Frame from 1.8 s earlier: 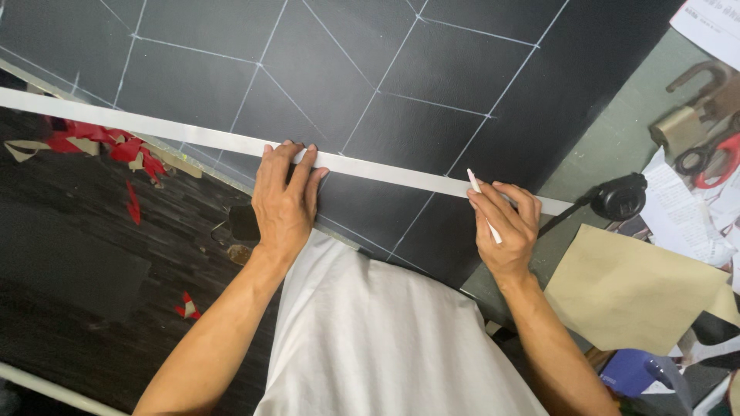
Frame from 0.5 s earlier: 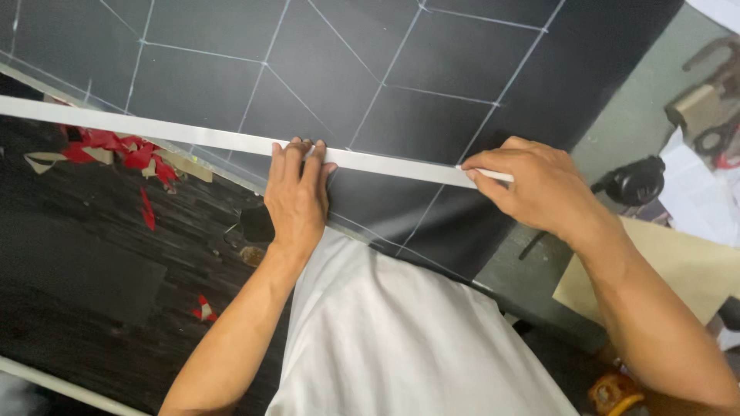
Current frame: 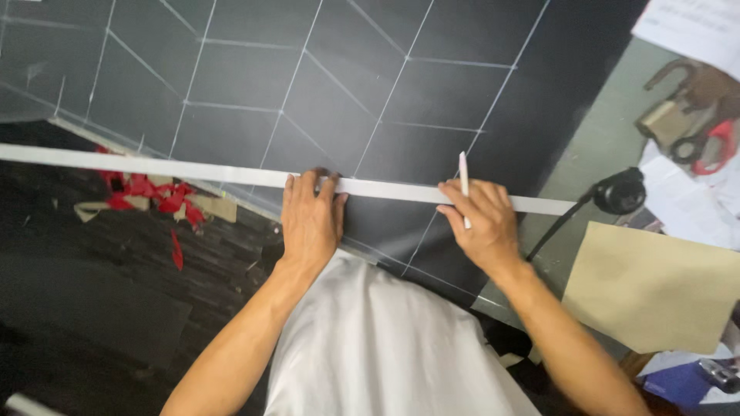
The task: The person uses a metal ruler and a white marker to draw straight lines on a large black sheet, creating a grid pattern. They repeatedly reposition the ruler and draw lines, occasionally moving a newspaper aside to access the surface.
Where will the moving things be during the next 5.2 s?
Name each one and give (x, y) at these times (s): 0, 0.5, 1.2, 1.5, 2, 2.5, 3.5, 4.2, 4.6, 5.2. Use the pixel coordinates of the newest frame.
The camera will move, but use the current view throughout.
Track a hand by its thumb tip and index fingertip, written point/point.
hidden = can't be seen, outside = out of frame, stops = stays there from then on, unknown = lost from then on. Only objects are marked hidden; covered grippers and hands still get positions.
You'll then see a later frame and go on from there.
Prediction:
long metal ruler: (257, 177) (285, 179) (483, 96) (547, 51) outside stops
white marker pen: (465, 190) (460, 202) (485, 289) (517, 260) (660, 190) outside outside outside outside outside
newspaper pattern sheet with red lines: (696, 23) (696, 23) (696, 23) (696, 23) (696, 23) outside (337, 73) stops
left hand: (339, 190)/(338, 171) (308, 388)/(312, 389) outside outside (346, 255)/(388, 234) (379, 222)/(393, 193) outside outside outside outside
right hand: (439, 207)/(442, 185) (436, 220)/(440, 217) (458, 277)/(470, 273) (479, 239)/(501, 236) (623, 180)/(641, 161) outside outside outside outside outside

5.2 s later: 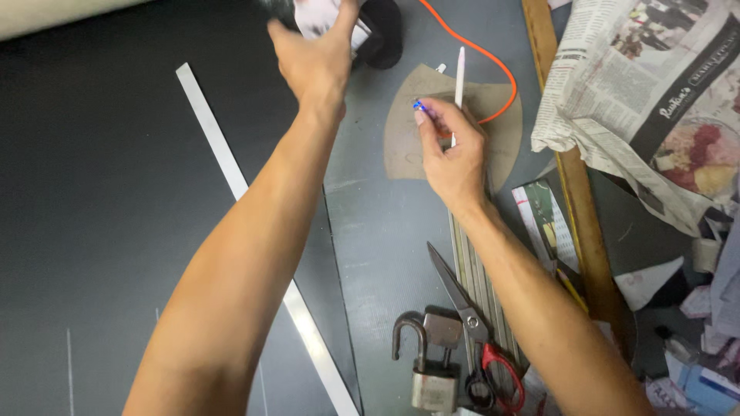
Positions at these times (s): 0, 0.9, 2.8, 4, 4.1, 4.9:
white marker pen: (459, 92) (450, 77) (474, 29) outside outside outside
newspaper pattern sheet with red lines: (267, 402) (267, 402) (267, 402) (267, 402) (267, 402) outside
black smartphone: (330, 16) (352, 38) hidden hidden hidden hidden
orange charging cable: (495, 60) (495, 51) (434, 53) hidden hidden hidden
left hand: outside/(277, 14) (390, 33)/(368, 44) unknown
right hand: (418, 115)/(421, 101) (414, 107)/(417, 93) (441, 69)/(447, 43) outside outside outside

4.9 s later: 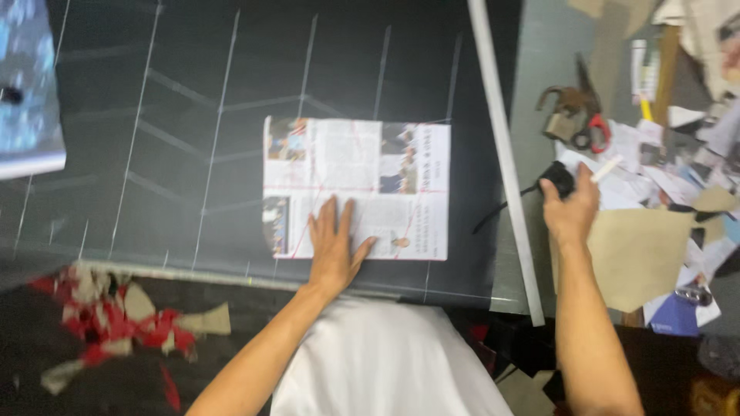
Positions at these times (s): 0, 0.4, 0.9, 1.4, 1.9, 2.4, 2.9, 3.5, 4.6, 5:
white marker pen: (601, 173) (572, 137) (647, 129) (423, 179) (405, 192) (392, 124) (456, 157) (448, 188) (380, 121) (386, 114)
newspaper pattern sheet with red lines: (356, 190) (325, 172) (308, 190) (311, 188) (299, 200) (293, 210) stops
black tape measure: (557, 180) (544, 158) (605, 122) (393, 214) (334, 253) (267, 237) (265, 228) (265, 231) (276, 238) (279, 235)
left hand: (372, 239)/(348, 200) (280, 207)/(300, 166) (287, 229)/(301, 173) (375, 207)/(393, 200) (351, 256)/(326, 225) (278, 226)/(272, 225) (276, 219)/(270, 218) (274, 223)/(269, 223) (282, 228)/(278, 229) (282, 227)/(278, 228)
right hand: (543, 182)/(580, 162) (524, 166)/(556, 142) (591, 125)/(617, 107) (405, 232)/(402, 186) (387, 208)/(376, 193) (380, 151)/(370, 125) (436, 180)/(434, 153) (434, 193)/(428, 172) (363, 142)/(360, 128) (366, 138)/(364, 127)

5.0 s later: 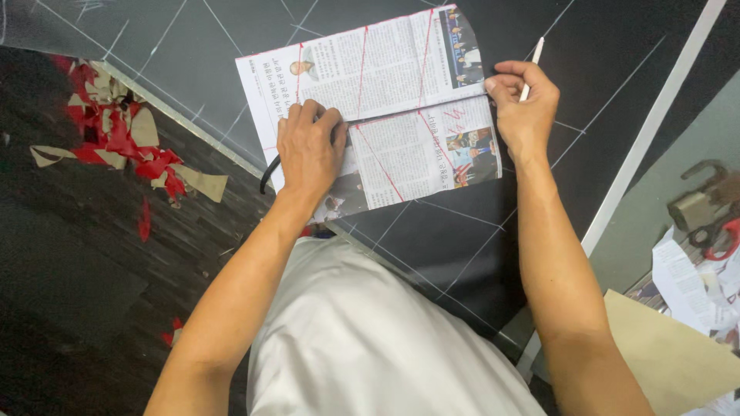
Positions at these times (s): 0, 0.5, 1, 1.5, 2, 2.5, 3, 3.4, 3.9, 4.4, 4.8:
white marker pen: (532, 68) (530, 71) (532, 76) (536, 74) (555, 87) (481, 91) (459, 94) (458, 98) (428, 122) (437, 112) (434, 111)
black tape measure: (332, 132) (335, 129) (385, 121) (384, 118) (384, 122) (385, 120) (384, 119) (387, 120) (386, 121) (313, 142) (236, 164)
left hand: (341, 126)/(337, 124) (349, 129)/(342, 126) (395, 118)/(390, 114) (397, 118)/(392, 113) (395, 120)/(391, 115) (395, 121)/(390, 114) (398, 120)/(394, 112) (399, 121)/(395, 113) (395, 120)/(395, 114) (334, 136)/(316, 118) (257, 159)/(238, 150)
right hand: (488, 82)/(496, 68) (486, 87)/(493, 72) (490, 85)/(498, 73) (492, 83)/(499, 72) (519, 90)/(524, 78) (455, 111)/(453, 95) (432, 113)/(431, 101) (433, 119)/(429, 106) (422, 146)/(408, 117) (429, 138)/(410, 105) (424, 139)/(404, 106)

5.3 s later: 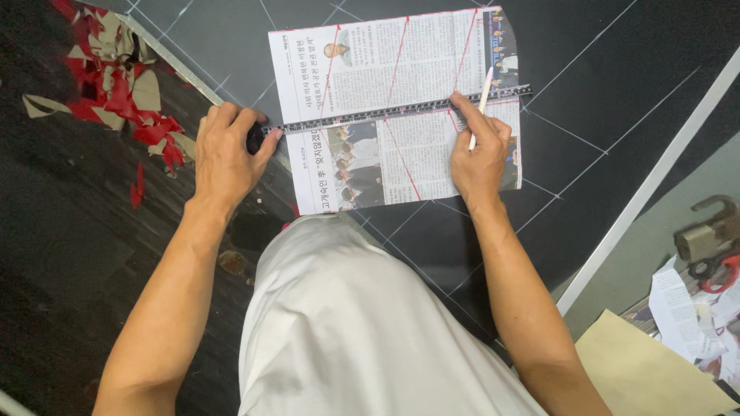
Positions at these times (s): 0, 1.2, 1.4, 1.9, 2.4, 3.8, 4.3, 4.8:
white marker pen: (482, 106) outside outside outside outside outside outside outside
black tape measure: (257, 138) (235, 106) (238, 111) (239, 112) (238, 119) (243, 140) (230, 115) (227, 113)
left hand: (277, 136)/(262, 121) (255, 101)/(242, 105) (256, 107)/(244, 109) (257, 107)/(244, 110) (258, 112)/(244, 114) (263, 129)/(249, 132) (243, 107)/(232, 108) (241, 110)/(234, 107)
right hand: (466, 132)/(453, 98) (382, 29)/outside (364, 24)/outside (362, 27)/outside (370, 29)/outside (380, 10)/outside (360, 7)/outside (356, 15)/outside

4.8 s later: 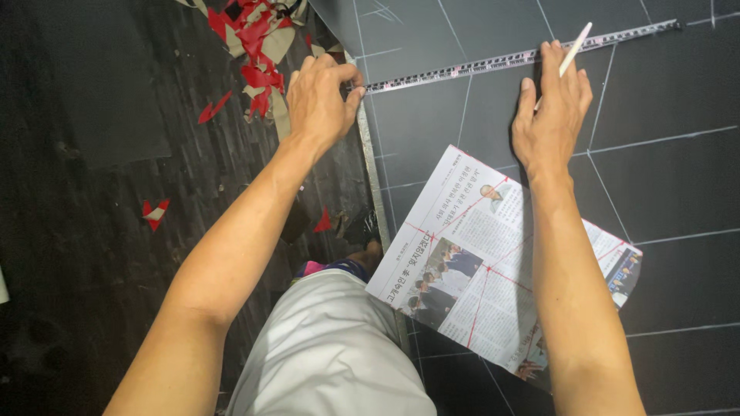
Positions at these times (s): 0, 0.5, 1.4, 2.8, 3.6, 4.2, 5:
white marker pen: (569, 58) (667, 53) outside outside outside outside outside
black tape measure: (348, 88) (337, 87) (335, 84) (331, 79) (338, 76) (485, 309) (468, 283)
left hand: (361, 92)/(357, 87) (352, 92)/(347, 85) (356, 84)/(354, 73) (351, 81)/(348, 71) (359, 74)/(353, 63) (500, 313)/(497, 306) (485, 289)/(480, 285)
right hand: (527, 84)/(547, 44) (646, 55)/(672, 20) outside outside outside outside (736, 341)/outside

